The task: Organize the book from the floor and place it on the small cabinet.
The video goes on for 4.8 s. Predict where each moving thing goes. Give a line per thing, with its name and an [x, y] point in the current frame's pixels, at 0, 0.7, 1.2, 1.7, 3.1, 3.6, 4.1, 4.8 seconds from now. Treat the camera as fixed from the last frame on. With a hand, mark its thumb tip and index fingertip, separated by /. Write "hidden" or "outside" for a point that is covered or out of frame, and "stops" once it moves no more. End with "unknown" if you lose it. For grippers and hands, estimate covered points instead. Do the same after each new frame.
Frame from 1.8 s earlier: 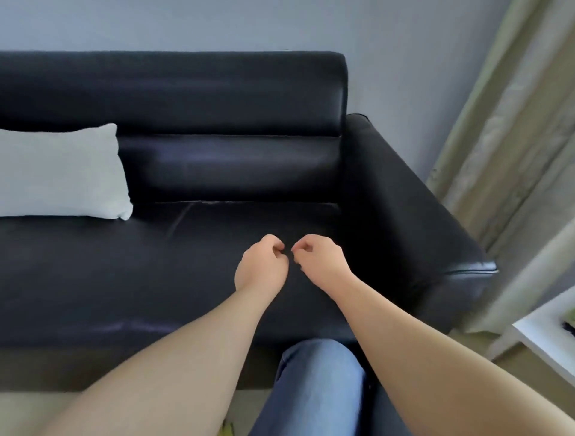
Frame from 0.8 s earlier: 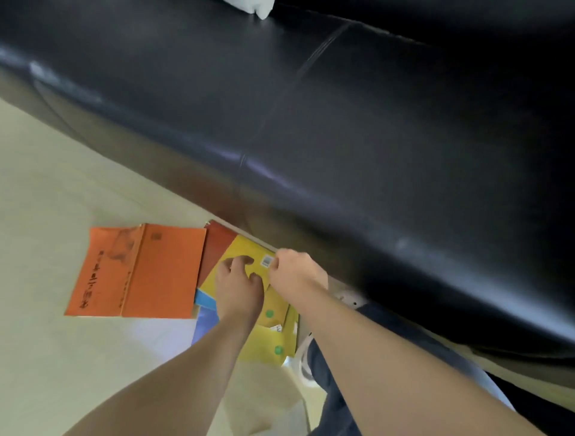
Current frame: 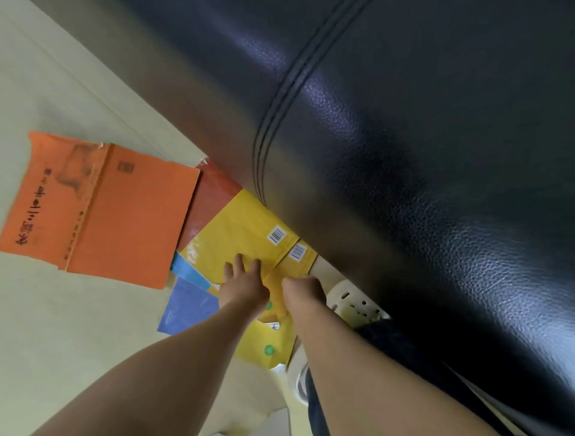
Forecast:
thick orange book: [101, 209] [101, 209] [101, 209] [101, 209] [209, 266] [202, 250] [152, 252] [220, 262]
yellow textbook with red-brown band: [232, 229] [238, 235] [240, 254] [239, 253] [213, 188] stops
left hand: [253, 283]/[255, 255] [251, 274]/[257, 254] [298, 302]/[275, 255] [284, 296]/[270, 264] [261, 339]/[257, 330] [186, 257]/[149, 258] [82, 315]/[149, 285] [236, 279]/[218, 295]
right hand: [288, 279]/[288, 283] [299, 290]/[296, 293] [307, 292]/[305, 298] [301, 288]/[293, 290] [246, 299]/[255, 293] [229, 283]/[230, 265] [145, 316]/[126, 300] [286, 288]/[280, 288]

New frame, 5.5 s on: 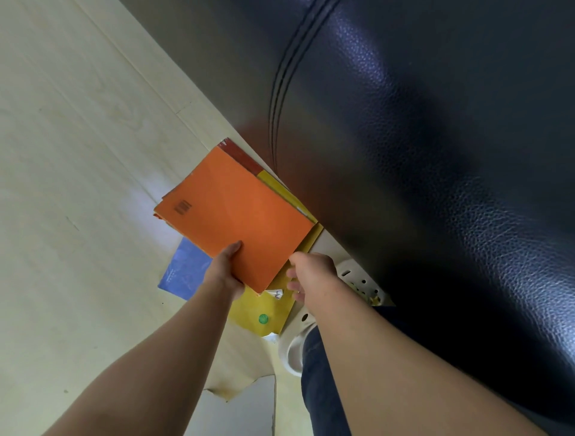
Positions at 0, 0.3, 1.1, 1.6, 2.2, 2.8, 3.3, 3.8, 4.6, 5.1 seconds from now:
thick orange book: [235, 218] [219, 245] [214, 270] [191, 263] hidden hidden hidden hidden hidden hidden
yellow textbook with red-brown band: [265, 178] [257, 205] [245, 221] [249, 289] hidden hidden hidden hidden hidden hidden
yellow and light blue textbook 9: [301, 247] [265, 309] [268, 326] [236, 346] outside hidden hidden hidden hidden hidden
yellow and dark blue textbook 10: [243, 301] [271, 323] [283, 327] [240, 366] hidden hidden hidden hidden hidden hidden
left hand: [248, 243]/[246, 246] [219, 271]/[214, 277] [220, 287]/[218, 288] [183, 264]/[162, 266] unknown
right hand: [288, 261]/[287, 264] [293, 262]/[285, 263] [294, 262]/[288, 265] [276, 248]/[275, 250] unknown

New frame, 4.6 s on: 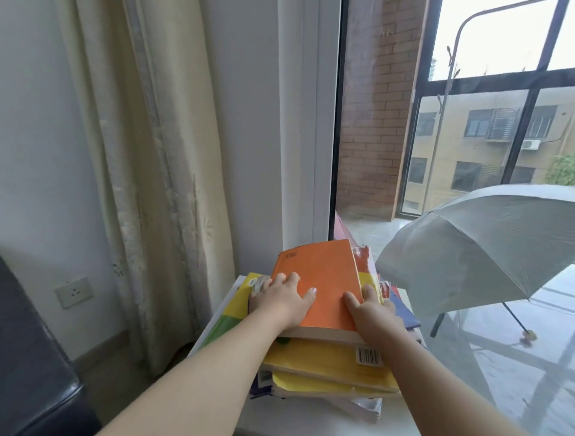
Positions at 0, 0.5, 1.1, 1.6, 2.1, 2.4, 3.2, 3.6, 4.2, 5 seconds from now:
thick orange book: [319, 286] [319, 288] [321, 293] [317, 292] [324, 291] [320, 292] [301, 254] [306, 287] outside outside
left hand: [313, 284]/[295, 272] [309, 283]/[294, 272] [324, 304]/[312, 281] [327, 353]/[318, 292] [327, 350]/[320, 293] [318, 337]/[317, 295] [262, 171]/[261, 157] [261, 201]/[254, 208] outside/[153, 410] outside
right hand: [347, 286]/[366, 279] [346, 287]/[366, 282] [356, 305]/[372, 302] [365, 318]/[363, 302] [334, 329]/[357, 307] [323, 341]/[358, 300] [316, 263]/[344, 234] [351, 230]/[350, 245] outside outside

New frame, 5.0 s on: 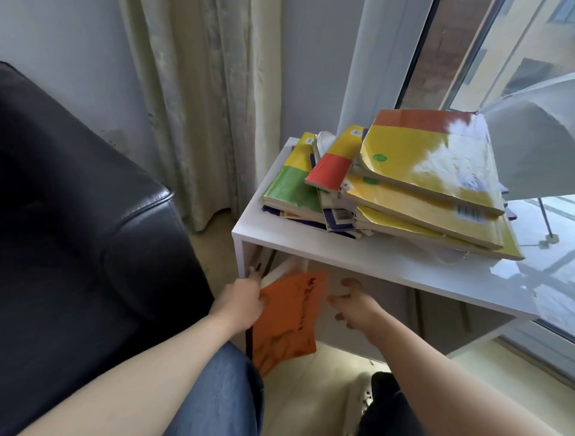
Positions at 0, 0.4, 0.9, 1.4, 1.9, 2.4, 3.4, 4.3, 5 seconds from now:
thick orange book: [287, 315] [281, 273] [290, 273] [286, 280] hidden hidden hidden hidden hidden
yellow textbook with red-brown band: [431, 157] [431, 157] [431, 157] [431, 157] [431, 157] [439, 144] [423, 145] [409, 234] hidden
yellow and light blue textbook 9: [422, 209] [422, 209] [422, 209] [422, 209] [422, 209] [422, 209] [443, 190] [408, 166] [440, 166]
yellow and dark blue textbook 10: [431, 234] [431, 234] [431, 234] [431, 234] [431, 234] [431, 234] [431, 234] [470, 216] [509, 189]
left hand: [262, 291]/[259, 272] [255, 267]/[252, 269] [256, 280]/[247, 272] [258, 282]/[250, 270] [313, 224]/[313, 210] [437, 195]/[440, 164] [455, 218]/[431, 160] [380, 158]/[391, 170] [390, 176]/[379, 184]
right hand: [327, 295]/[338, 279] [313, 308]/[322, 296] [312, 301]/[311, 304] [315, 304]/[313, 308] [354, 252]/[347, 252] [474, 190]/[479, 175] [514, 160]/[497, 154] [489, 211]/[491, 206] [501, 190]/[492, 183]

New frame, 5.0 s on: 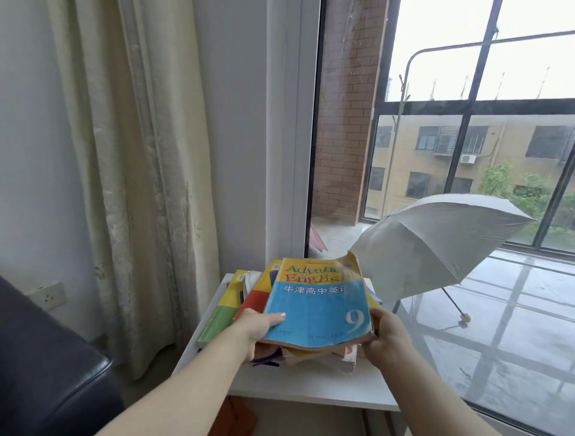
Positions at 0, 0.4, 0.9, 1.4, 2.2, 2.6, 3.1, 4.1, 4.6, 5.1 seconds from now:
yellow and light blue textbook 9: [316, 301] [293, 297] [359, 344] [334, 366] [334, 392] [325, 391] hidden hidden hidden hidden
yellow and dark blue textbook 10: [370, 306] [358, 258] [308, 297] [319, 284] [304, 314] [297, 320] [300, 328] [294, 319] [298, 325] [278, 408]
left hand: [285, 314]/[280, 320] [267, 321]/[266, 318] [284, 297]/[267, 318] [295, 300]/[282, 288] [280, 353]/[271, 317] [266, 348]/[262, 318] [277, 289]/[262, 277] [274, 298]/[262, 280] [274, 311]/[266, 291] [241, 407]/[233, 379]
right hand: [356, 312]/[353, 306] [389, 232]/[388, 230] [280, 324]/[279, 311] [345, 301]/[351, 316] [333, 319]/[337, 309] [321, 325]/[328, 313] [320, 296]/[328, 283] [311, 310]/[316, 295] [315, 331]/[319, 313] [309, 433]/[305, 393]

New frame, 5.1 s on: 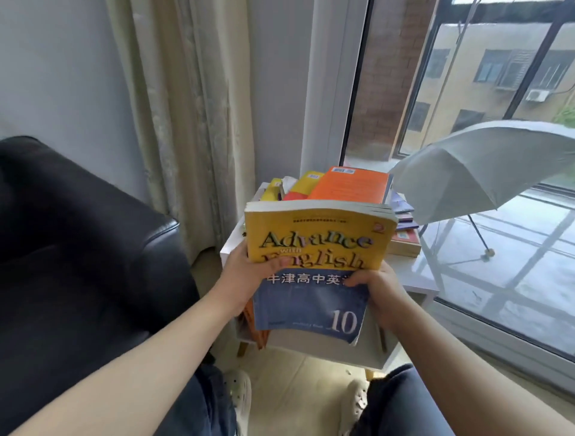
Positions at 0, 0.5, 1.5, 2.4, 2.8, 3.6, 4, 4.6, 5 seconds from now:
thick orange book: [254, 328] [254, 328] [254, 328] [254, 328] [254, 328] [254, 328] [254, 328] [242, 288] [242, 293]
yellow and dark blue textbook 10: [314, 271] [302, 321] [290, 320] [284, 304] [276, 302] [266, 292] [263, 290] [264, 293] [265, 294]
left hand: [289, 258]/[282, 238] [272, 319]/[274, 295] [284, 300]/[275, 304] [273, 286]/[263, 296] [264, 276]/[259, 289] [259, 288]/[252, 296] [259, 285]/[250, 296] [250, 285]/[241, 285] [263, 293]/[250, 299]
right hand: [343, 284]/[341, 258] [332, 333]/[327, 312] [320, 293]/[323, 297] [310, 293]/[309, 299] [299, 305]/[301, 314] [250, 326]/[262, 305] [251, 319]/[262, 300] [251, 325]/[260, 305] [251, 330]/[261, 304]

